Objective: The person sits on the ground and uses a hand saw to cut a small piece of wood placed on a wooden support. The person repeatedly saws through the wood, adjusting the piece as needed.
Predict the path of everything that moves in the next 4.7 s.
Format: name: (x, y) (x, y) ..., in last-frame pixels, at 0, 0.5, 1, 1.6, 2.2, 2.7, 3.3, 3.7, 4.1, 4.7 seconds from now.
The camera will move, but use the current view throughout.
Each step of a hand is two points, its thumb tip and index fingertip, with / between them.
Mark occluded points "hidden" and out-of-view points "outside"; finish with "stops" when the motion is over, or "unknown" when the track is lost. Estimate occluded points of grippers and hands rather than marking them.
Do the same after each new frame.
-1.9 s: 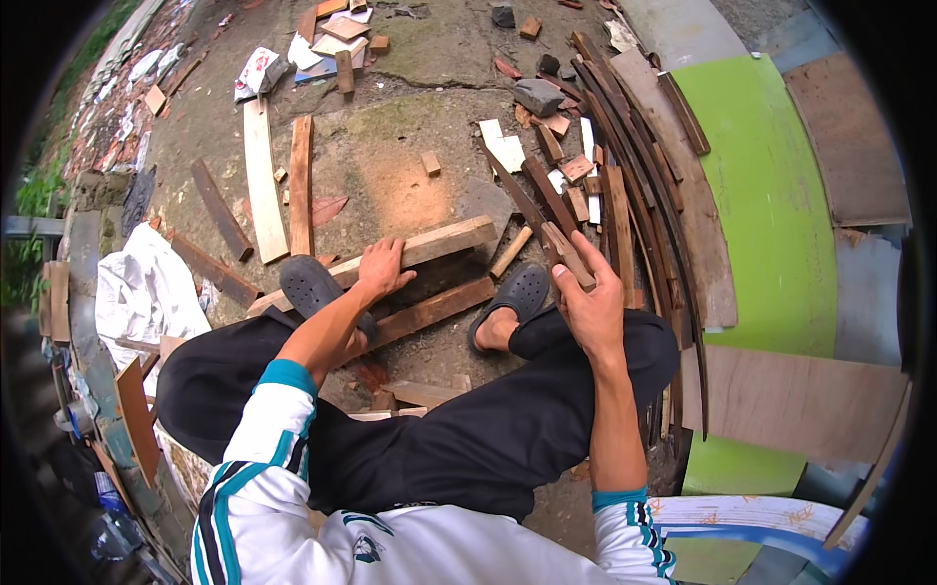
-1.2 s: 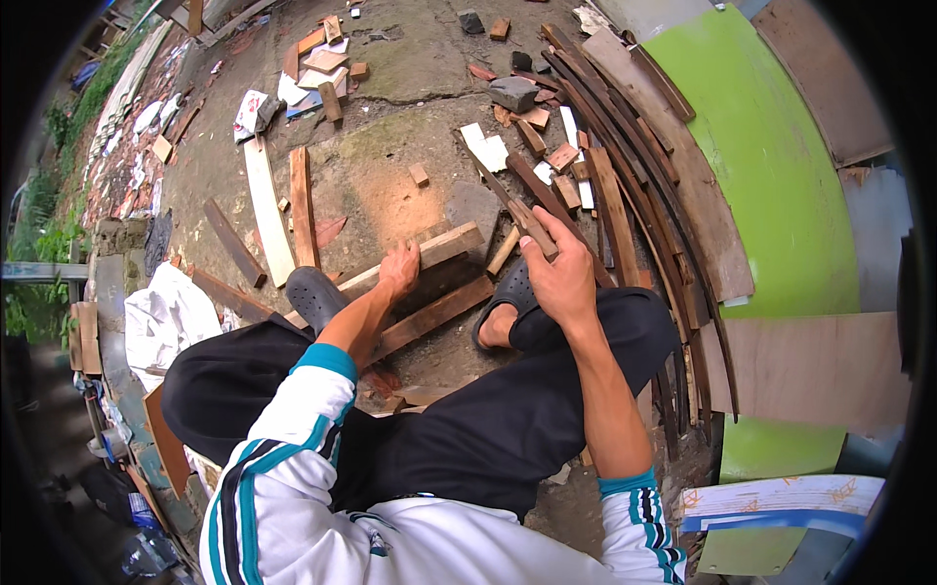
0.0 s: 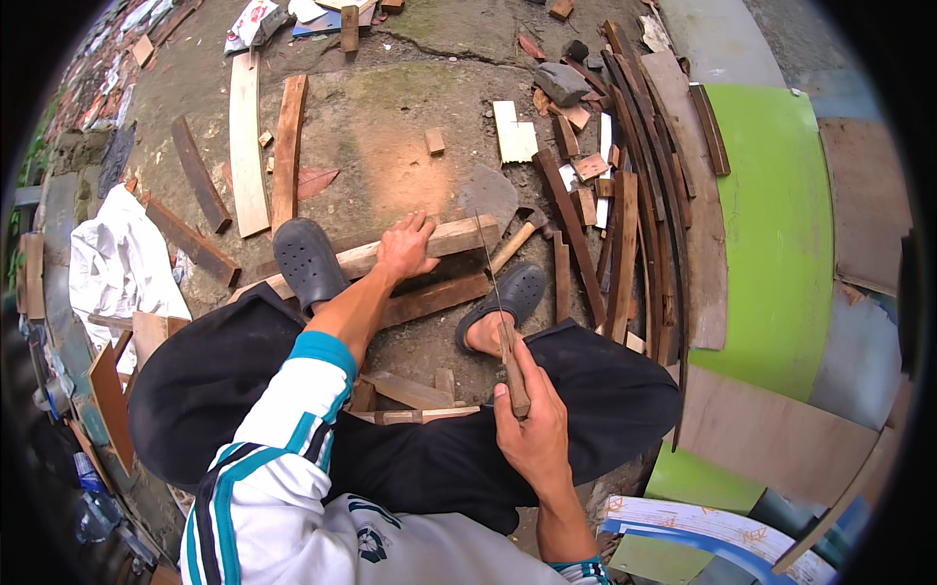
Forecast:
hand saw with wooden handle: (502, 317) (481, 302) (486, 273) (482, 267) (501, 315) (501, 320) (484, 278) (484, 277) (507, 328) (501, 334)
right hand: (502, 386)/(523, 338) (479, 356)/(500, 312) (493, 314)/(505, 281) (482, 312)/(497, 277) (503, 372)/(519, 328) (508, 380)/(524, 333) (490, 328)/(504, 287) (485, 325)/(501, 286) (504, 392)/(524, 340) (503, 389)/(521, 342)

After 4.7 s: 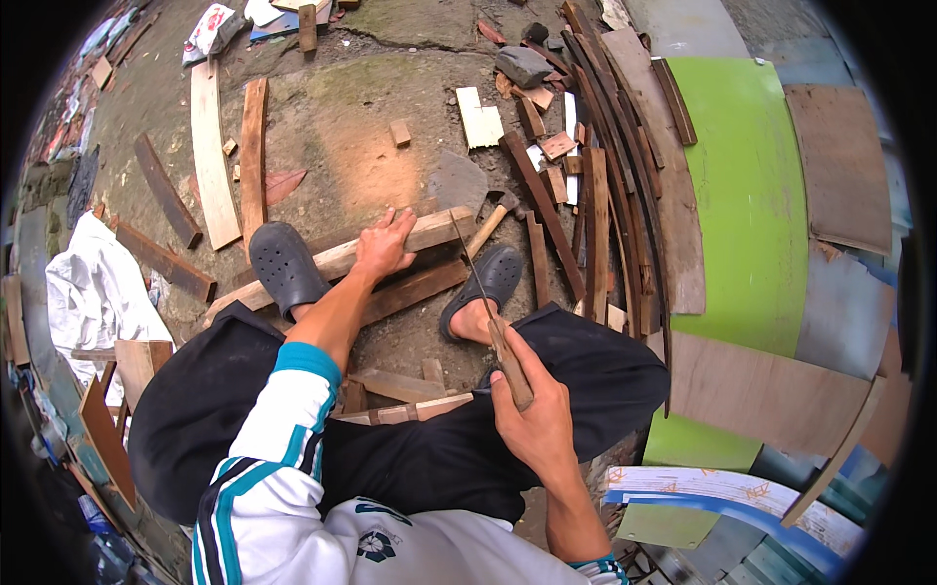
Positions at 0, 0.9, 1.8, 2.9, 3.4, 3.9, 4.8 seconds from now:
hand saw with wooden handle: (489, 314) (484, 300) (476, 293) (471, 264) (472, 279) (473, 298) (417, 281)
thick pale wooden beam: (340, 259) (342, 257) (340, 261) (338, 261) (341, 250) (345, 250) (307, 249)
left hand: (410, 256)/(413, 217) (409, 258)/(413, 218) (410, 259)/(414, 220) (408, 261)/(412, 222) (355, 259)/(360, 236) (363, 259)/(358, 240) (317, 252)/(317, 242)
right hand: (497, 369)/(509, 321) (488, 342)/(496, 297) (479, 349)/(496, 296) (476, 304)/(489, 266) (467, 326)/(479, 282) (472, 346)/(483, 301) (426, 335)/(432, 286)

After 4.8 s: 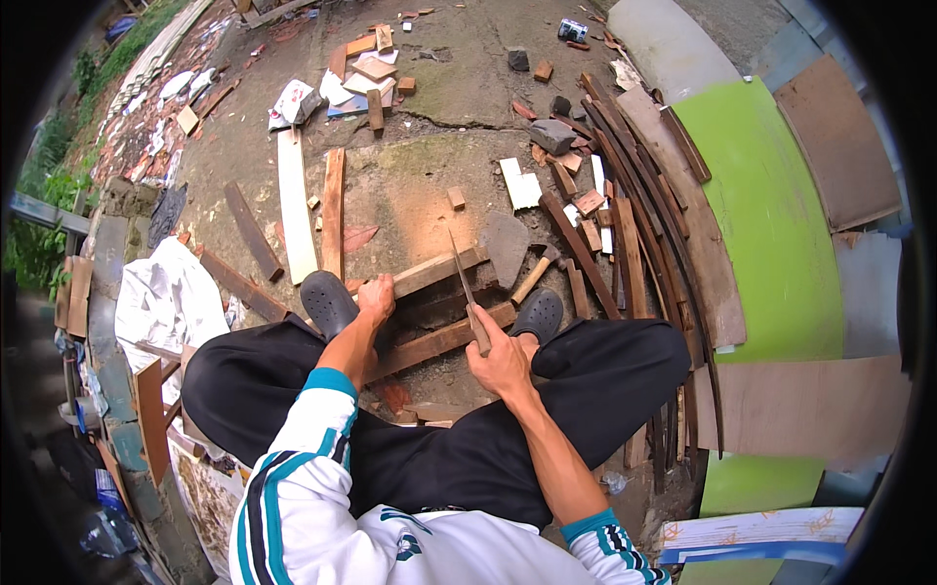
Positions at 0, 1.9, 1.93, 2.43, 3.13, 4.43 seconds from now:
hand saw with wooden handle: (468, 298) (462, 284) (462, 281) (456, 284) (455, 269) (460, 269)
left hand: (386, 293)/(387, 285) (445, 291)/(434, 267) stops
right hand: (474, 345)/(480, 304) (459, 315)/(478, 285) (460, 317)/(479, 286) (454, 314)/(470, 283) (451, 304)/(462, 277) (462, 304)/(472, 273)

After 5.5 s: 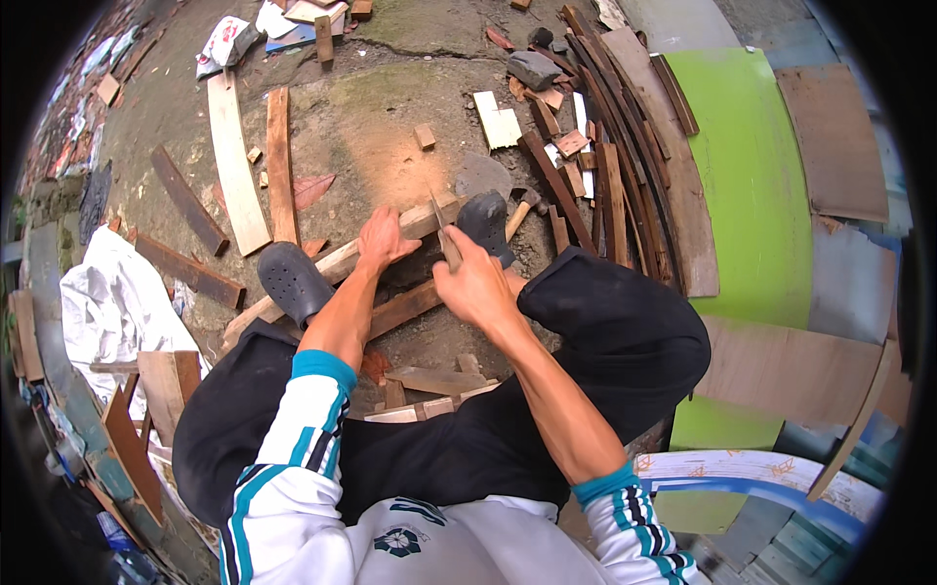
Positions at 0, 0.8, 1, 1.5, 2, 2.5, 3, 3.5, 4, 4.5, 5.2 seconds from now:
hand saw with wooden handle: (442, 230) (459, 237) (454, 264) (445, 207) (461, 271) (442, 209) (471, 291) (446, 209) (471, 299) (460, 259) (470, 291)
left hand: (413, 247)/(394, 222) (413, 243)/(394, 216) (409, 243)/(391, 217) (420, 243)/(402, 216) (413, 245)/(392, 222) (426, 242)/(406, 216) (412, 245)/(396, 219) (428, 247)/(413, 218) (410, 246)/(395, 218) stops
right hand: (444, 264)/(452, 235) (465, 271)/(474, 238) (458, 315)/(458, 271) (446, 249)/(460, 218) (476, 319)/(478, 270) (461, 257)/(470, 223) (495, 349)/(494, 299) (464, 260)/(470, 226) (494, 359)/(492, 307) (477, 302)/(475, 259) (493, 348)/(488, 295)

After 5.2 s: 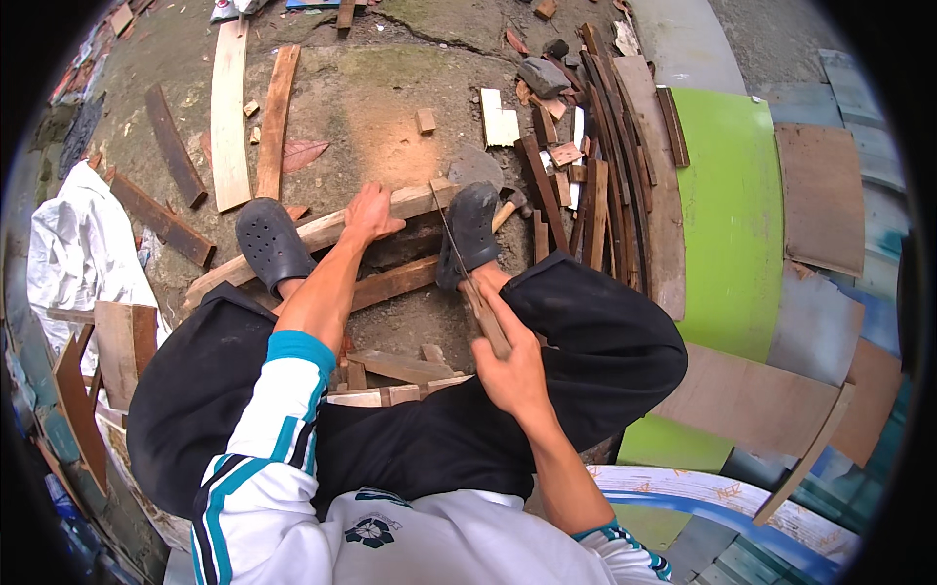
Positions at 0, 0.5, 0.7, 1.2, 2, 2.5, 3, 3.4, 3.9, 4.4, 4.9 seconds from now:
hand saw with wooden handle: (466, 278) (451, 187) (468, 280) (446, 221) (451, 230) (449, 214) (442, 201) (444, 197) (454, 245) (476, 289) (453, 251)
left hand: (397, 223)/(386, 195) (413, 222)/(403, 192) (396, 223)/(384, 195) (395, 224)/(384, 193) (394, 225)/(384, 194) (421, 216)/(390, 192) (421, 220)/(390, 197) (423, 215)/(393, 192) (418, 220)/(386, 197) (421, 216)/(390, 198) (415, 202)/(389, 199)
right hand: (480, 338)/(483, 284) (450, 225)/(458, 198) (475, 347)/(486, 284) (445, 262)/(456, 226) (446, 284)/(460, 246) (439, 244)/(455, 210) (438, 235)/(453, 199) (439, 227)/(453, 198) (464, 300)/(467, 253) (484, 347)/(485, 288) (462, 308)/(461, 253)

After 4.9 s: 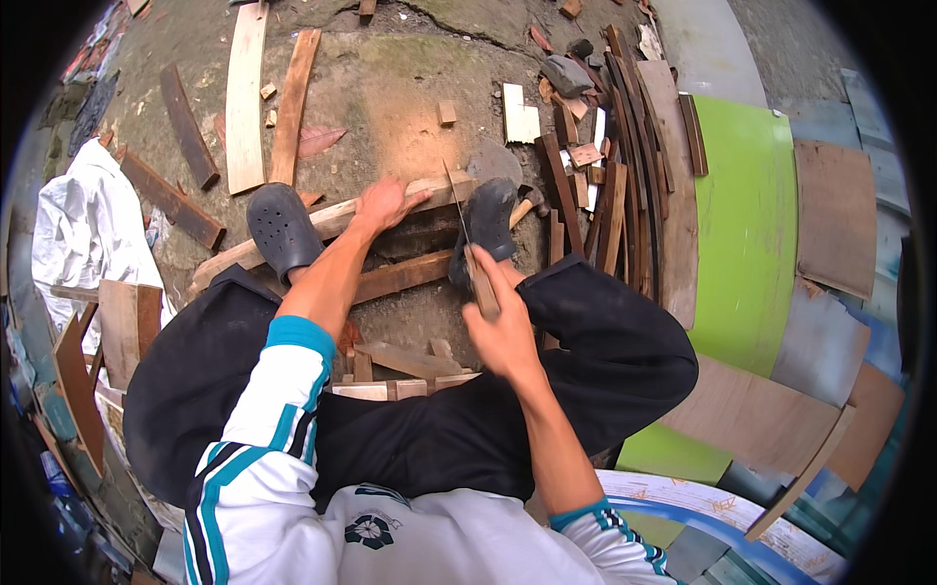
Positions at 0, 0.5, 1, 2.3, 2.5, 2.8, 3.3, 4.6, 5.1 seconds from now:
hand saw with wooden handle: (468, 246) (473, 209) (469, 208) (464, 188) (469, 238) (462, 188) (464, 208) (483, 254) (480, 225)
thick pale wooden beam: (334, 218) (341, 213) (340, 221) (338, 212) (330, 220) (337, 215) (336, 223) (360, 227) (354, 221)
left hand: (430, 194)/(403, 189) (440, 195)/(414, 189) (438, 193)/(412, 190) (429, 190)/(403, 185) (420, 194)/(395, 187) (433, 196)/(405, 188) (432, 206)/(404, 186) (414, 239)/(385, 182) (401, 247)/(379, 200)
right hand: (475, 305)/(476, 248) (479, 258)/(487, 215) (473, 246)/(480, 207) (460, 224)/(473, 191) (471, 295)/(484, 239) (456, 217)/(472, 184) (472, 254)/(476, 209) (476, 305)/(495, 258) (469, 266)/(483, 223)

